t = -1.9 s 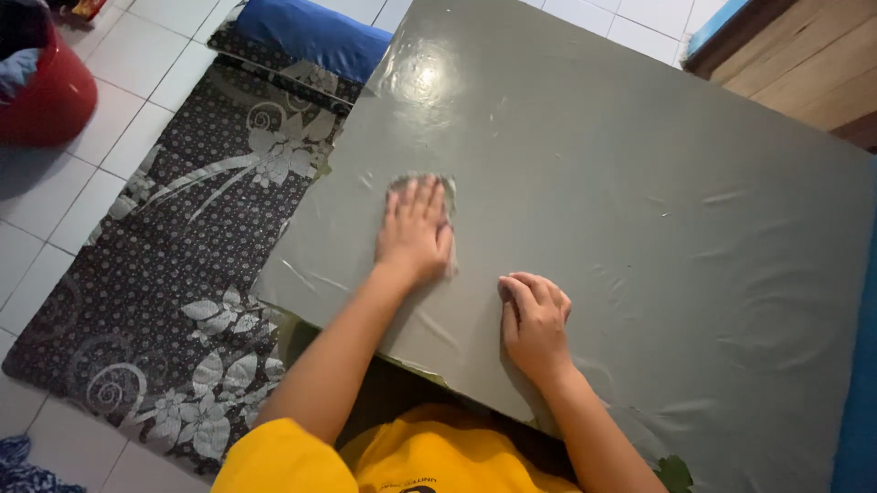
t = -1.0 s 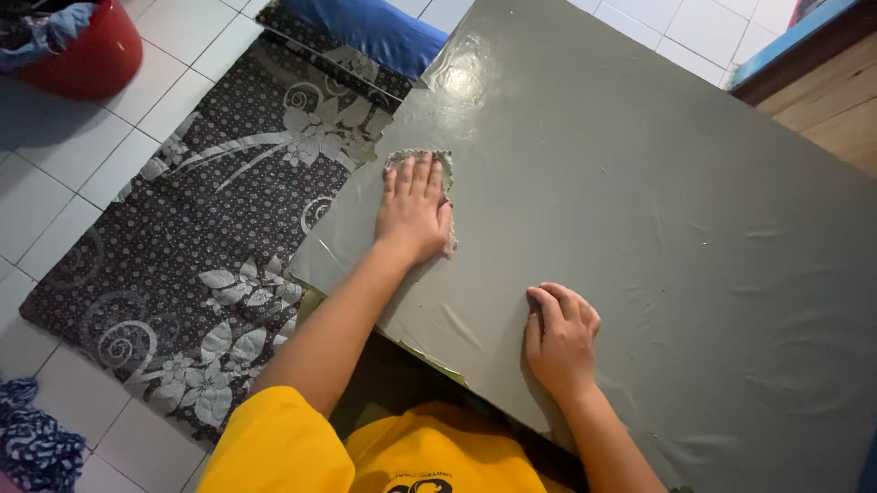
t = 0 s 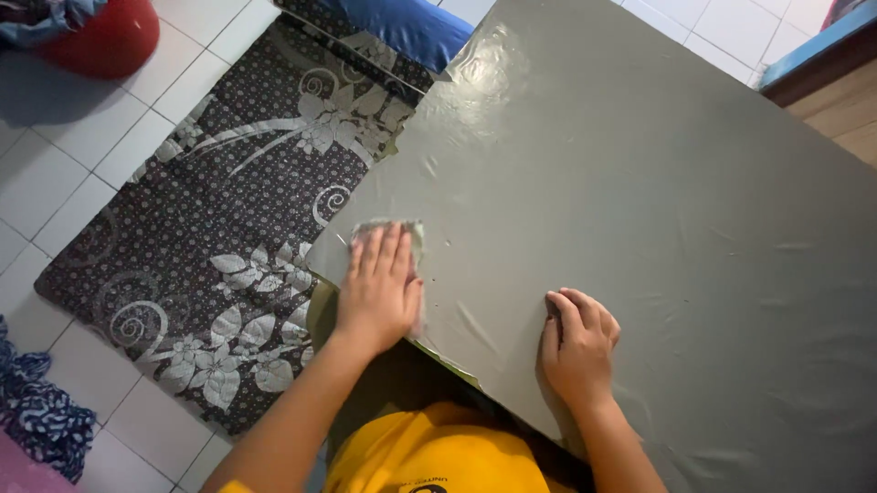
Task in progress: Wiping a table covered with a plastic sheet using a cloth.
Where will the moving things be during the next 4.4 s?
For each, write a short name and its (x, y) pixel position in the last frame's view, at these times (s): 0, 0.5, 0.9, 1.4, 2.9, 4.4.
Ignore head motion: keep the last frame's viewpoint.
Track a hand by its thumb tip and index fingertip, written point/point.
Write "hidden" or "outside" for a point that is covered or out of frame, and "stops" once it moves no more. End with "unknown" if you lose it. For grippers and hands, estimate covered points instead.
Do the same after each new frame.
small gray-green cloth: (389, 266) (429, 212) (488, 334) (523, 249) (668, 395) (824, 483)
left hand: (415, 281)/(401, 233) (457, 228)/(446, 180) (500, 370)/(513, 322) (546, 272)/(546, 223) (679, 428)/(701, 383) outside/(867, 489)
right hand: (554, 319)/(553, 297) (550, 310)/(552, 289) (575, 344)/(595, 312) (597, 369)/(624, 340) outside/(872, 484) outside

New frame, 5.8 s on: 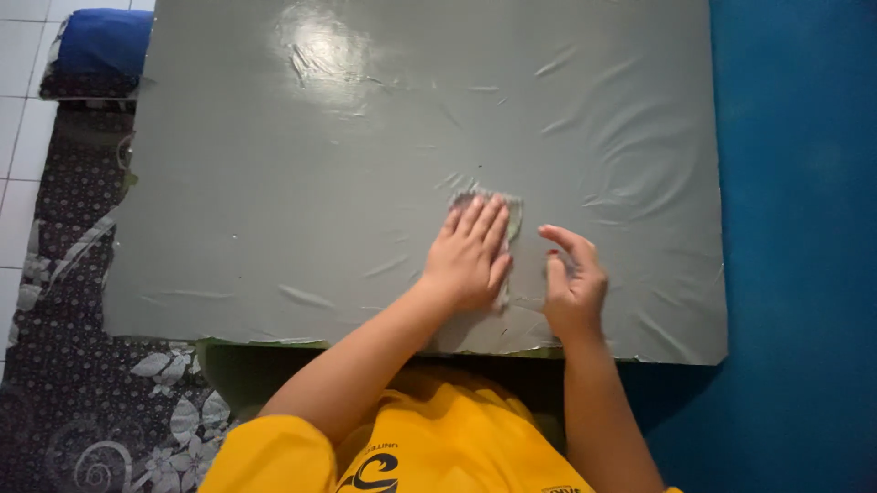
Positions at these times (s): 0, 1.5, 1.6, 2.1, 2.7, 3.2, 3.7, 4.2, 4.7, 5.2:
small gray-green cloth: (484, 238) (317, 231) (317, 243) (272, 250) (236, 283) (214, 261) (230, 196) (316, 263) (314, 182) (293, 221)
left hand: (508, 257)/(503, 207) (349, 241)/(322, 198) (350, 252)/(320, 208) (308, 249)/(268, 209) (273, 282)/(229, 243) (250, 258)/(205, 222) (265, 193)/(226, 154) (350, 270)/(318, 227) (350, 188)/(319, 147) (329, 229)/(294, 185)
right hand: (556, 253)/(550, 231) (438, 283)/(434, 258) (431, 284)/(431, 258) (396, 300)/(384, 270) (399, 298)/(390, 270) (392, 299)/(383, 272) (387, 300)/(378, 273) (397, 302)/(394, 264) (489, 267)/(493, 238) (516, 260)/(527, 232)

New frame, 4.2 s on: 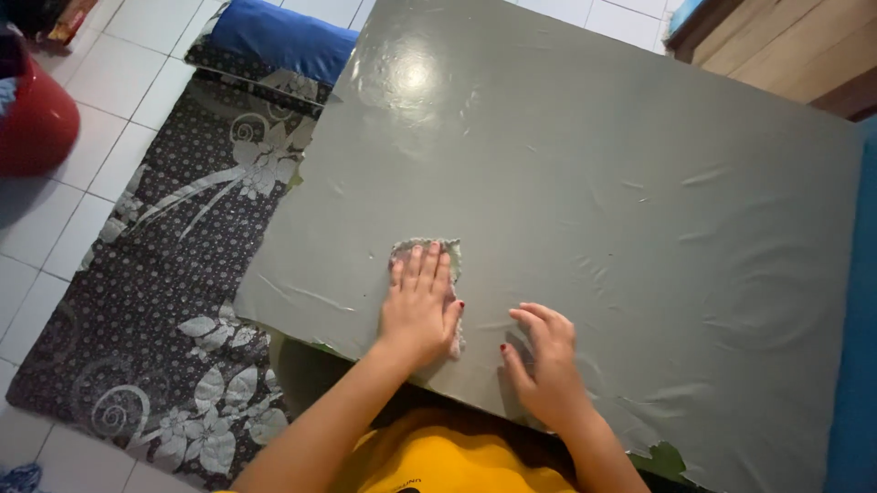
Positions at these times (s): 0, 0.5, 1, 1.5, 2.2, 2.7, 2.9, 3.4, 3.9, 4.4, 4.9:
small gray-green cloth: (426, 286) (440, 209) (416, 242) (477, 268) (550, 290) (581, 288) (579, 317) (654, 279) (692, 314) (727, 315) (785, 304)
left hand: (456, 302)/(438, 253) (472, 223)/(453, 178) (447, 257)/(426, 208) (504, 289)/(491, 238) (571, 319)/(571, 266) (602, 317)/(604, 266) (596, 348)/(602, 297) (673, 310)/(679, 261) (709, 349)/(718, 301) (745, 349)/(760, 304) (800, 335)/(820, 297)
right hand: (508, 350)/(516, 313) (599, 338)/(611, 310) (622, 336)/(640, 312) (624, 337)/(639, 312) (630, 337)/(646, 313) (631, 337)/(649, 311) (633, 336)/(652, 311) (706, 338)/(725, 314) (779, 362)/(797, 343) (789, 359)/(815, 349) (790, 359)/(816, 349)

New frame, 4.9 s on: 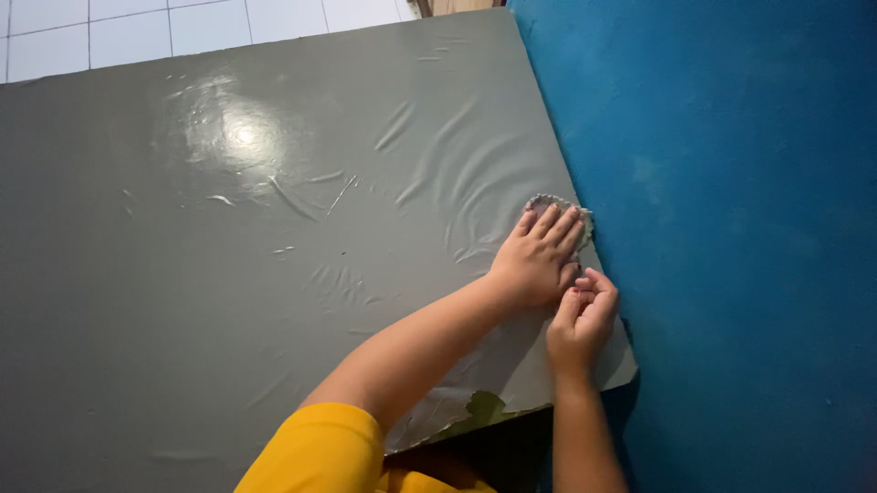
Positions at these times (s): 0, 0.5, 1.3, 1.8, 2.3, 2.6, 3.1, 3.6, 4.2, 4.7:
small gray-green cloth: (552, 241) (495, 266) (530, 231) (469, 278) (445, 237) (393, 308) (367, 252) (270, 293) (204, 344) (132, 322)
left hand: (572, 265)/(576, 222) (522, 291)/(513, 237) (549, 252)/(553, 209) (491, 306)/(485, 255) (471, 255)/(456, 209) (421, 333)/(408, 280) (393, 264)/(375, 219) (300, 303)/(276, 256) (238, 352)/(208, 304) (172, 321)/(127, 285)
right hand: (575, 291)/(591, 271) (546, 297)/(556, 268) (546, 295)/(549, 283) (550, 293)/(551, 278) (548, 295)/(547, 269) (537, 301)/(539, 273) (401, 317)/(393, 288) (323, 316)/(309, 294) (255, 324)/(244, 308) (210, 315)/(199, 298)

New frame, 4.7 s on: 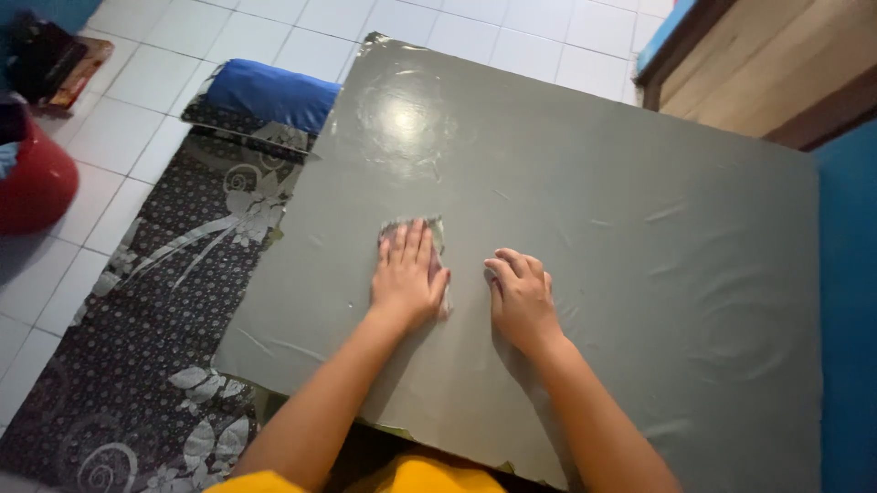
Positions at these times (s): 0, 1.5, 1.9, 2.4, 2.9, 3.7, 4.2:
small gray-green cloth: (414, 259) (331, 166) (404, 237) (421, 194) (436, 235) (526, 265) (578, 233)
left hand: (444, 272)/(421, 228) (357, 168)/(322, 132) (432, 250)/(416, 208) (451, 205)/(430, 164) (466, 251)/(450, 207) (551, 285)/(542, 237) (605, 247)/(594, 204)
right hand: (494, 283)/(490, 265) (460, 274)/(450, 263) (458, 275)/(450, 265) (465, 268)/(459, 255) (506, 264)/(502, 256) (629, 283)/(630, 266) (642, 274)/(641, 260)

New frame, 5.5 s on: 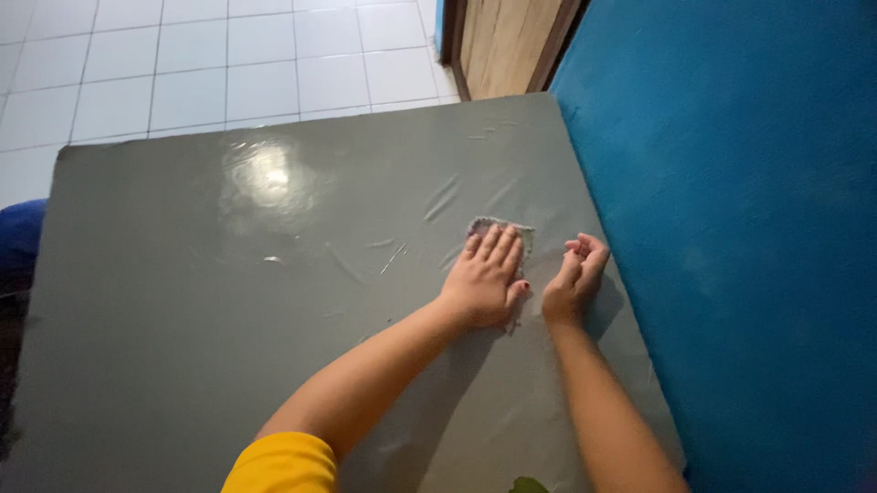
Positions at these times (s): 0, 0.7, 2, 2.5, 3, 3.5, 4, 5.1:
small gray-green cloth: (497, 262) (536, 242) (430, 213) (365, 292) (277, 312) (164, 310) (128, 267) (232, 236)
left hand: (523, 280)/(513, 232) (556, 263)/(554, 223) (459, 222)/(435, 184) (394, 305)/(375, 262) (309, 319)/(280, 277) (201, 306)/(159, 272) (168, 262)/(120, 232) (259, 240)/(242, 202)
right hand: (574, 252)/(578, 236) (580, 253)/(592, 234) (529, 250)/(535, 234) (481, 273)/(477, 252) (343, 315)/(334, 298) (288, 315)/(279, 303) (259, 310)/(255, 302) (272, 299)/(266, 284)

